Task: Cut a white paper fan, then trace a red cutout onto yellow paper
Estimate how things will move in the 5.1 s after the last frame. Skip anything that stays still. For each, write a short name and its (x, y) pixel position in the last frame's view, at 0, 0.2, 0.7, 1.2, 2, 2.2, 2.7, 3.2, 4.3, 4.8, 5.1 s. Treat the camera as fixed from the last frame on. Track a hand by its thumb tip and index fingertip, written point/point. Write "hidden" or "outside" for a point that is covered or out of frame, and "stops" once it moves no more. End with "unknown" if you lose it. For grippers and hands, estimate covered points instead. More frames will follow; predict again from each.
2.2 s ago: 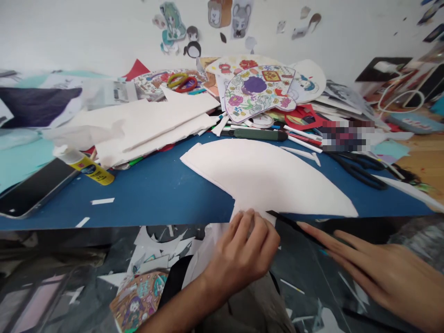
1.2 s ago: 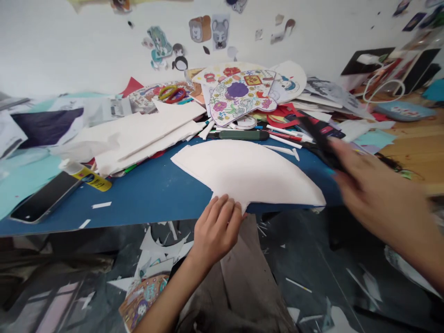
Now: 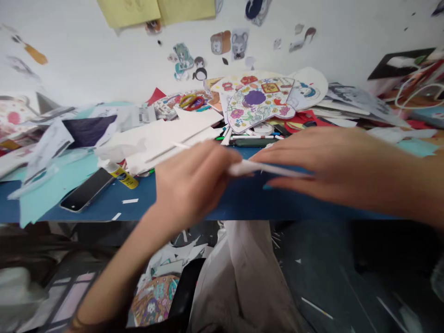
white paper fan cutout: (260, 166) (266, 117) (225, 196) (225, 196) (225, 195) (225, 195) (224, 195) (223, 194) (220, 188) (222, 183) (242, 149)
white paper offcut: (237, 167) outside (222, 149) (225, 152) (220, 147) (220, 146) (217, 145) (215, 141) hidden (173, 229) hidden

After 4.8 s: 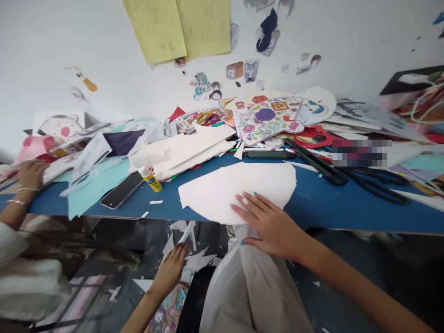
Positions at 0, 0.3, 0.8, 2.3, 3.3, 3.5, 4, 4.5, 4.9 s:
white paper fan cutout: (236, 190) (256, 160) (278, 139) (225, 162) (217, 171) (223, 170) (216, 182) stops
dark green utility knife with black blade: (319, 165) hidden hidden hidden (254, 159) (249, 162) (284, 201) (272, 208) (270, 208)
left hand: (182, 262)/(192, 251) (194, 244)/(202, 244) (178, 159)/(186, 154) (162, 172)/(164, 165) (218, 175)/(221, 163) (217, 114)/(226, 121) (227, 136)/(217, 160) (226, 138)/(217, 161) (225, 140)/(216, 162)
right hand: (242, 230)/(232, 202) (277, 151)/(276, 152) (264, 51)/(288, 74) unknown

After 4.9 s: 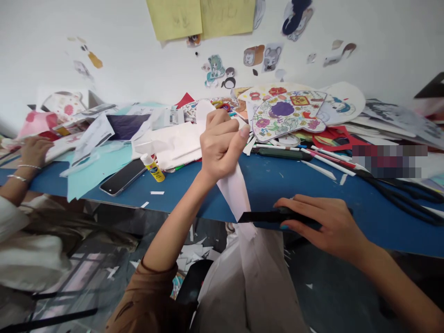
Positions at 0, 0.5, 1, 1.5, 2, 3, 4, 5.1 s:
white paper fan cutout: (230, 178) (233, 175) (232, 178) (225, 180) (223, 183) (210, 174) hidden (228, 175)
dark green utility knife with black blade: (291, 216) (292, 221) (305, 254) (279, 232) (277, 237) (289, 266) (293, 205) (281, 218)
left hand: (249, 129)/(232, 156) (256, 127)/(235, 155) (243, 144)/(227, 156) (243, 133)/(223, 160) (241, 131)/(223, 159) (211, 127)/(204, 158) unknown
right hand: (286, 216)/(278, 205) (287, 221)/(280, 212) (300, 253)/(293, 240) (278, 234)/(260, 222) (281, 238)/(260, 227) (276, 261)/(264, 255) (295, 212)/(265, 190) (271, 219)/(245, 214)

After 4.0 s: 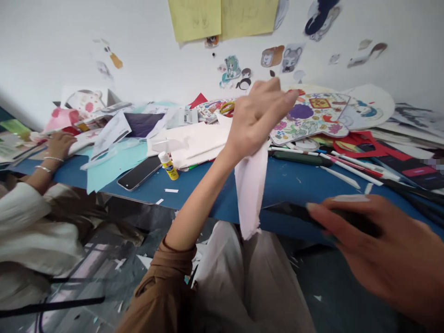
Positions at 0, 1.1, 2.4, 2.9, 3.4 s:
dark green utility knife with black blade: (333, 218) (306, 229) hidden hidden hidden
right hand: (330, 225)/(306, 200) (293, 228)/(265, 221) unknown

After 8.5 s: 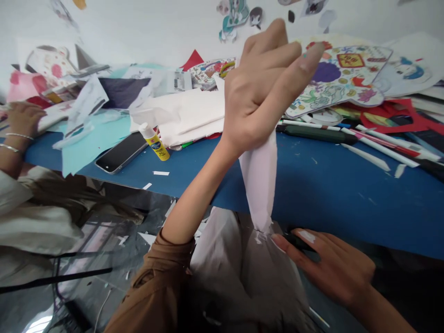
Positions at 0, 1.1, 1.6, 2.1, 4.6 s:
white paper fan cutout: (258, 159) hidden hidden (255, 162) (260, 172)
dark green utility knife with black blade: (302, 243) (258, 248) (313, 271) (307, 237) (297, 248)
right hand: (289, 242)/(272, 233) (246, 245)/(238, 240) (307, 256)/(285, 255) (314, 224)/(296, 223) (311, 257)/(291, 251)

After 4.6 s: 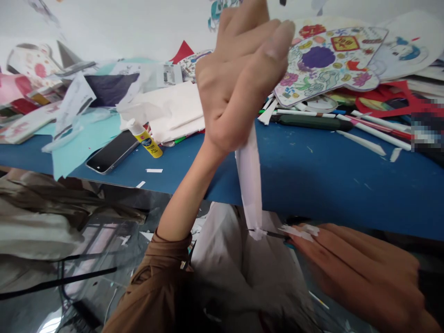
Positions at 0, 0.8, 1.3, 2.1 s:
white paper fan cutout: (247, 159) (212, 145) (232, 137) (261, 124)
dark green utility knife with black blade: (291, 237) (287, 260) (256, 253) (368, 280)
right hand: (306, 245)/(286, 241) (282, 246)/(274, 253) (237, 223)/(211, 211) (399, 199)/(327, 211)

